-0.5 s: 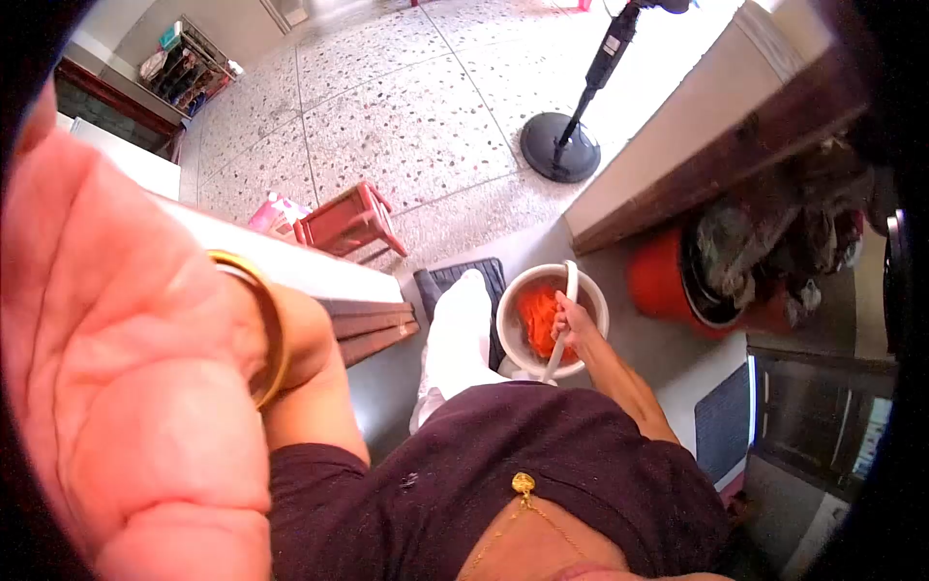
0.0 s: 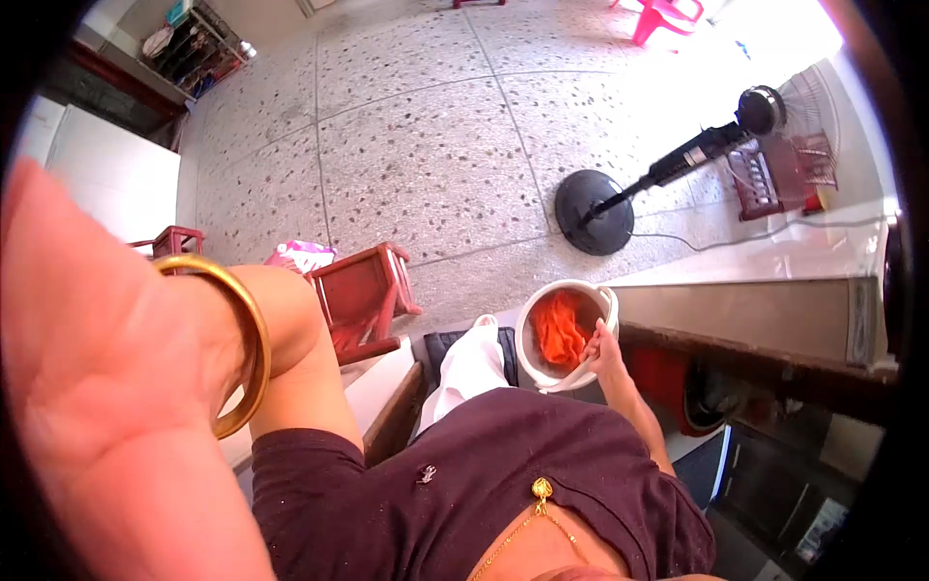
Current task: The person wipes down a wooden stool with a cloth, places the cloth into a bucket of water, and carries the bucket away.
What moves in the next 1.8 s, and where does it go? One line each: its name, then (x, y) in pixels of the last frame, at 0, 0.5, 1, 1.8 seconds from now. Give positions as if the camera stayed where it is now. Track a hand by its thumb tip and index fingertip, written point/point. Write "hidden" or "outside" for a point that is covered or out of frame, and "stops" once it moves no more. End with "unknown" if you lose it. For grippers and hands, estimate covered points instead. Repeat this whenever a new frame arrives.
white plastic bucket holding an orange cloth: (565, 334) (524, 201) (465, 128) (342, 78)
right hand: (599, 317)/(598, 334) (542, 170)/(549, 185) (477, 96)/(484, 103) (357, 49)/(353, 52)

